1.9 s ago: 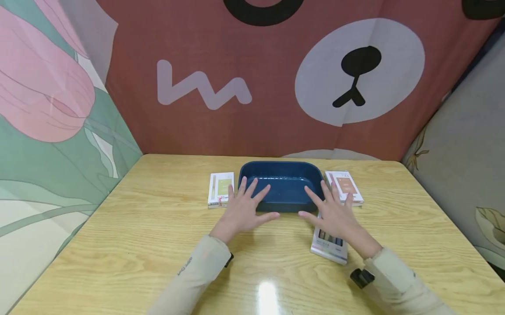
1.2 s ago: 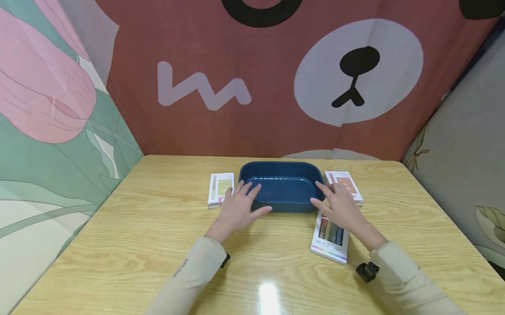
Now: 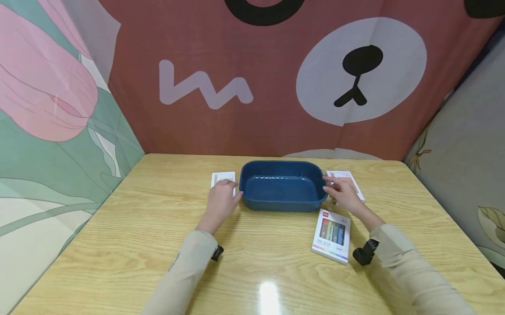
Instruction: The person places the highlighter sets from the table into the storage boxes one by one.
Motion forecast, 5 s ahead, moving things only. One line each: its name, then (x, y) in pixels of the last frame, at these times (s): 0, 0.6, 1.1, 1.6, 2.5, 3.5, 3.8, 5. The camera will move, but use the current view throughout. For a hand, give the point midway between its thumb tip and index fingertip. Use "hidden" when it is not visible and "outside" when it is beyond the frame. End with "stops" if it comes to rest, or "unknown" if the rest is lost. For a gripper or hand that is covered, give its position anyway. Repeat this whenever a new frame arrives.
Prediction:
left hand: (242, 189) (235, 192) (231, 196) (231, 195) (224, 186) (216, 182) (219, 182) (217, 173)

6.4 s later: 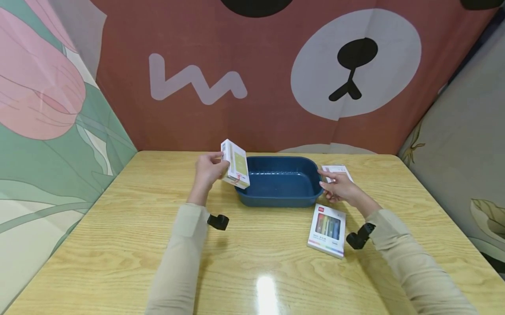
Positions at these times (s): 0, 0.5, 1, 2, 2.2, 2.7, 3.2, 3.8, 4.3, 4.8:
white highlighter box with yellow-green label: (235, 164) (244, 169) (251, 173) (255, 177) (257, 177) (258, 179) stops
left hand: (227, 159) (238, 164) (247, 168) (249, 180) (251, 181) (250, 183) (243, 175) stops
right hand: (322, 176) (321, 177) (322, 176) (321, 176) (322, 176) (322, 176) (322, 176) (322, 177) (329, 175) (339, 177)

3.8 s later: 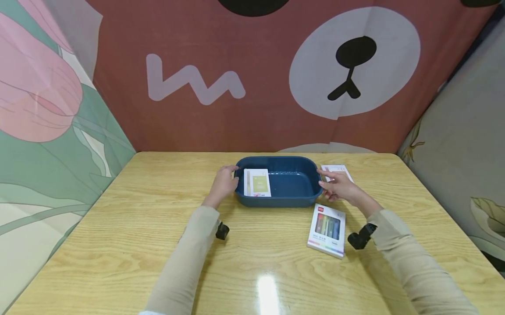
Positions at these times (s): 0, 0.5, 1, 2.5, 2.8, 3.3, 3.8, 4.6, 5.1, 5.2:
white highlighter box with orange-pink label: (339, 179) (339, 179) (339, 179) (339, 181) (339, 181) (340, 181) (340, 181) (344, 168) (334, 165) (332, 165)
right hand: (321, 176) (328, 175) (339, 177) (345, 184) (347, 181) (355, 176) (356, 177) (363, 163) (349, 158) (346, 159)

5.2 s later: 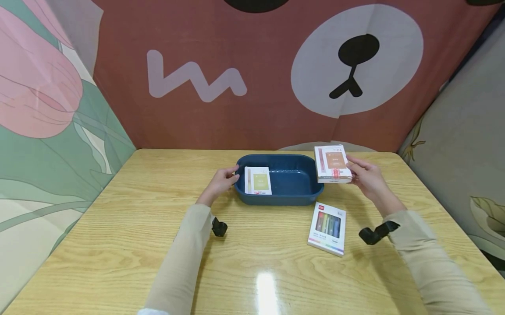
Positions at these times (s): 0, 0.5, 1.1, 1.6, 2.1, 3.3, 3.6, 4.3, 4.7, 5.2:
white highlighter box with orange-pink label: (333, 164) (319, 167) (307, 172) (303, 174) (300, 176) (294, 181) stops
right hand: (347, 158) (333, 162) (319, 167) (313, 170) (308, 173) (305, 178) (308, 176) (318, 191) (325, 201) (330, 209)

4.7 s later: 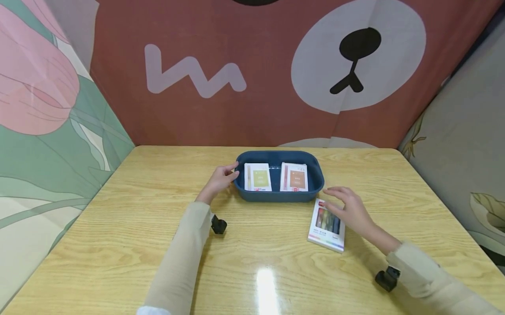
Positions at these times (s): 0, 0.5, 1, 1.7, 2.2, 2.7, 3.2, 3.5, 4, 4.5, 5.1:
white highlighter box with rainbow window: (327, 225) (327, 225) (327, 225) (327, 225) (327, 225) (327, 224) (327, 224) (327, 222) (328, 219) (333, 212) (335, 212)
right hand: (326, 198) (331, 205) (333, 209) (336, 208) (336, 209) (337, 210) (338, 206) (338, 206) (337, 204) (346, 202) (348, 200)

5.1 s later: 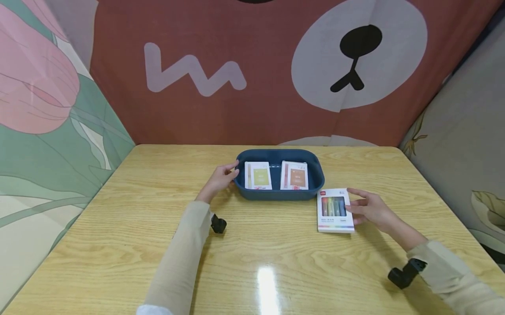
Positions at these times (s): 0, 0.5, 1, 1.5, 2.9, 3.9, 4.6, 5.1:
white highlighter box with rainbow window: (335, 210) (343, 202) (348, 190) (342, 179) (306, 170) (298, 171) (295, 174) (294, 174)
right hand: (349, 198) (357, 189) (363, 174) (359, 165) (320, 158) (310, 165) (307, 172) (305, 175)

